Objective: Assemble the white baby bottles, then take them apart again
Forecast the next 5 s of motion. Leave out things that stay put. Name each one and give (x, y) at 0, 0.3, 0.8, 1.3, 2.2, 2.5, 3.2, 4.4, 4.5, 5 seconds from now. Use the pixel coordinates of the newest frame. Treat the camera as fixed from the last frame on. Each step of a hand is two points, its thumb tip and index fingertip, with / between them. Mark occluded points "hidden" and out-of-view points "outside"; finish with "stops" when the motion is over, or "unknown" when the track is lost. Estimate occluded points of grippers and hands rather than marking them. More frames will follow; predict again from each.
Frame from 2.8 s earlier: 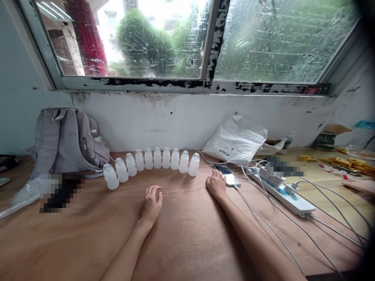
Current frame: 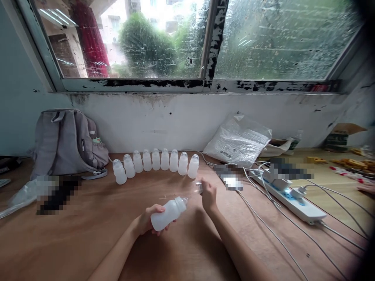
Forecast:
white baby bottle: (167, 215) (162, 198) (170, 207) (169, 212) (164, 208) (163, 209) (163, 208) (163, 210) (164, 210) (150, 188)
white screw ring: (180, 204) (167, 184) (180, 198) (180, 199) (175, 196) (175, 197) (175, 195) (175, 197) (176, 197) (178, 194)
clear silicone nipple: (186, 201) (170, 177) hidden hidden (181, 193) stops
left hand: (164, 206)/(173, 218) (160, 195)/(167, 198) (174, 213)/(172, 211) (167, 203)/(178, 216) (161, 199)/(171, 210) (161, 200)/(171, 212) (162, 202)/(171, 212) (161, 200)/(170, 206) (161, 200)/(170, 206) (151, 189)/(151, 186)
right hand: (200, 179)/(199, 187) (194, 183)/(196, 179) (180, 189)/(180, 194) (178, 190)/(181, 195) (182, 187)/(181, 190) (182, 189)/(182, 191) (180, 190)/(180, 193) (182, 190)/(184, 188) (182, 189)/(185, 187) (184, 187)/(186, 183)

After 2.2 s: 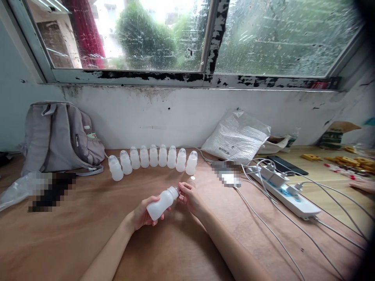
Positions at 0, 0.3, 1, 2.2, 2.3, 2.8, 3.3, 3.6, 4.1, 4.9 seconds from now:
white baby bottle: (161, 205) (161, 206) (161, 204) (161, 206) (161, 206) (147, 184) (103, 178) stops
white screw ring: (173, 193) (173, 194) (173, 192) (173, 193) (174, 193) (176, 190) (174, 195) (173, 196) (171, 196) (164, 201)
clear silicone nipple: (179, 190) (178, 190) (179, 190) (178, 189) (179, 189) (180, 189) (179, 192) (178, 193) (174, 194) (168, 200)
left hand: (159, 196)/(168, 207) (159, 197)/(169, 208) (160, 199)/(168, 209) (158, 197)/(167, 202) (159, 197)/(168, 203) (148, 185)/(148, 183) (108, 181)/(99, 179) (110, 180)/(94, 177) (166, 205)/(169, 193) (166, 206)/(167, 196)
right hand: (180, 184)/(179, 187) (180, 185)/(180, 187) (179, 186)/(178, 189) (180, 186)/(182, 184) (181, 186)/(183, 184) (183, 183)/(185, 180) (177, 188)/(180, 183) (175, 191)/(175, 187) (171, 194)/(174, 194) (170, 199)/(167, 198)

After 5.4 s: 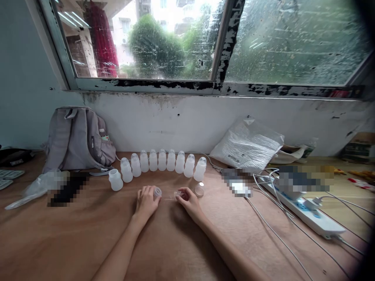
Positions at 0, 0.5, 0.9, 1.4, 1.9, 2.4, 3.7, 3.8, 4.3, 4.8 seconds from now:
white baby bottle: (127, 171) (127, 171) (127, 171) (127, 171) (129, 167) (161, 192) (172, 209) (169, 203) (165, 199) (162, 196)
clear bottle cap: (124, 162) (124, 162) (124, 162) (124, 162) (128, 161) (161, 183) (197, 183) (197, 183) (197, 187) (198, 186)
white screw ring: (157, 193) (142, 188) stops
white screw ring: hidden hidden hidden hidden hidden hidden (179, 193) (173, 188) (167, 184) (161, 181)
clear silicone nipple: (176, 196) (168, 188) stops
clear silicone nipple: hidden hidden hidden hidden hidden hidden (182, 186) (176, 181) (169, 177) (161, 174)
left hand: (160, 197)/(158, 190) (145, 188)/(140, 182) (144, 188)/(140, 182) (137, 172)/(135, 163) (133, 162)/(128, 156) (167, 190)/(159, 176) (174, 205)/(184, 203) (171, 200)/(180, 196) (169, 195)/(174, 189) (169, 193)/(168, 190)
right hand: (179, 197)/(178, 192) (173, 188)/(172, 182) (189, 185)/(188, 182) (190, 192)/(185, 186) (192, 190)/(187, 186) (186, 186)/(182, 187) (193, 183)/(195, 175) (194, 183)/(197, 178) (195, 187)/(198, 181) (194, 182)/(199, 175)

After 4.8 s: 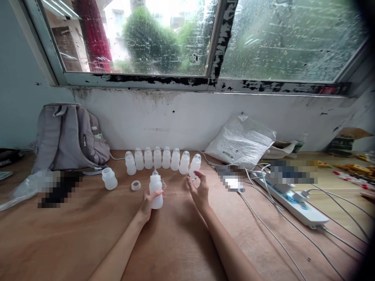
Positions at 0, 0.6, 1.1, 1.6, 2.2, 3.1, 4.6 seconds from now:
white baby bottle: (156, 193) (170, 213) (157, 195) (164, 204) (148, 184) (122, 172) (121, 171)
white screw ring: (155, 178) (177, 193) (161, 179) (172, 189) (175, 187) (174, 187) (170, 198)
clear silicone nipple: (155, 171) (180, 187) (162, 172) (176, 184) (180, 188) (179, 190) (172, 196)
left hand: (163, 190)/(162, 187) (177, 211)/(180, 208) (157, 188)/(167, 186) (164, 189)/(175, 199) (151, 179)/(148, 173) (126, 168)/(121, 162) (174, 194)/(174, 199)
right hand: (188, 178)/(194, 171) (171, 190)/(172, 190) (177, 182)/(174, 180) (179, 182)/(178, 185) (181, 182)/(180, 180) (181, 183)/(178, 182) (169, 185)/(172, 196)

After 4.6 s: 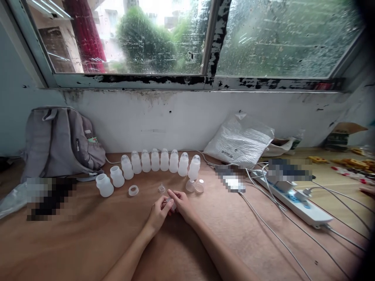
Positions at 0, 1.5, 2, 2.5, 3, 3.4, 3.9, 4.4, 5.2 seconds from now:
white screw ring: (134, 190) (134, 190) (134, 190) (130, 191) stops
white screw ring: (169, 204) (164, 202) (157, 196) (144, 188) (142, 189) (138, 189) stops
clear silicone nipple: (172, 202) (168, 199) (168, 198) (171, 193) (169, 188) (167, 190) stops
left hand: (173, 200)/(173, 204) (165, 208)/(168, 198) (161, 199)/(159, 190) (145, 192)/(142, 185) (148, 192)/(146, 183) (142, 191)/(142, 185) (149, 192)/(150, 190) (160, 200)/(161, 192) (155, 190)/(153, 183)
right hand: (169, 191)/(171, 202) (168, 197)/(167, 194) (171, 197)/(172, 195) (174, 194)/(173, 187) (172, 189)/(169, 186) (171, 191)/(168, 187) (171, 192)/(168, 189) (170, 191)/(169, 193) (169, 190)/(168, 193)

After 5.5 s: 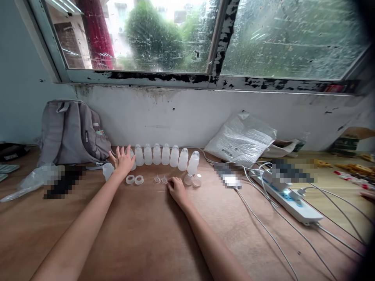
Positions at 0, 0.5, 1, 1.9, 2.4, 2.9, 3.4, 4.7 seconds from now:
white baby bottle: (132, 160) (141, 172) (150, 181) (168, 201) (160, 188) (156, 184) (155, 184) (158, 188)
clear bottle cap: (130, 151) (141, 163) (154, 168) (178, 178) (187, 172) (180, 179) (184, 179) (185, 176)
left hand: (134, 156)/(130, 147) (142, 169)/(141, 158) unknown
right hand: (169, 183)/(167, 184) (173, 181)/(169, 180) (180, 172)/(170, 172) (180, 170)/(178, 172) (182, 172)/(186, 164) (181, 181)/(180, 172) (183, 178)/(184, 173) (170, 178)/(170, 178)

